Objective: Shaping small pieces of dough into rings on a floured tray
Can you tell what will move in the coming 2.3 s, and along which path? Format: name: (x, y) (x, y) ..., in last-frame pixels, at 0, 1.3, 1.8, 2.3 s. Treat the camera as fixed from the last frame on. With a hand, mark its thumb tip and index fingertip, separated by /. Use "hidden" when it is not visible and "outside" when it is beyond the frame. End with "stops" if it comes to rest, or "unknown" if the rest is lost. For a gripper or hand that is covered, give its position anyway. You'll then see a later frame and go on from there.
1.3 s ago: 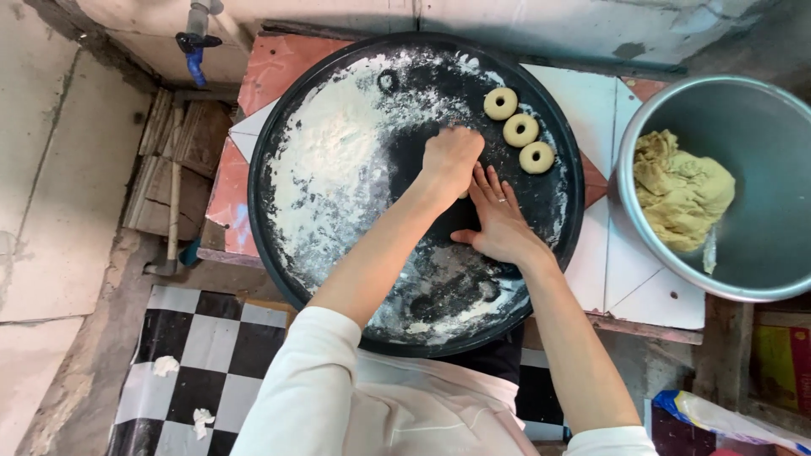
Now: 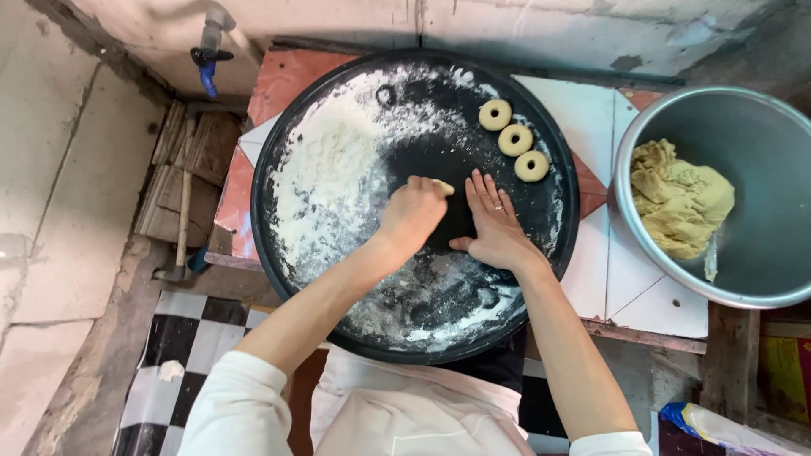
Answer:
small piece of dough: (441, 187) hidden (455, 178) hidden
left hand: (434, 197)/(427, 197) (462, 166)/(467, 172) (442, 196)/(457, 189) (456, 164)/(463, 171)

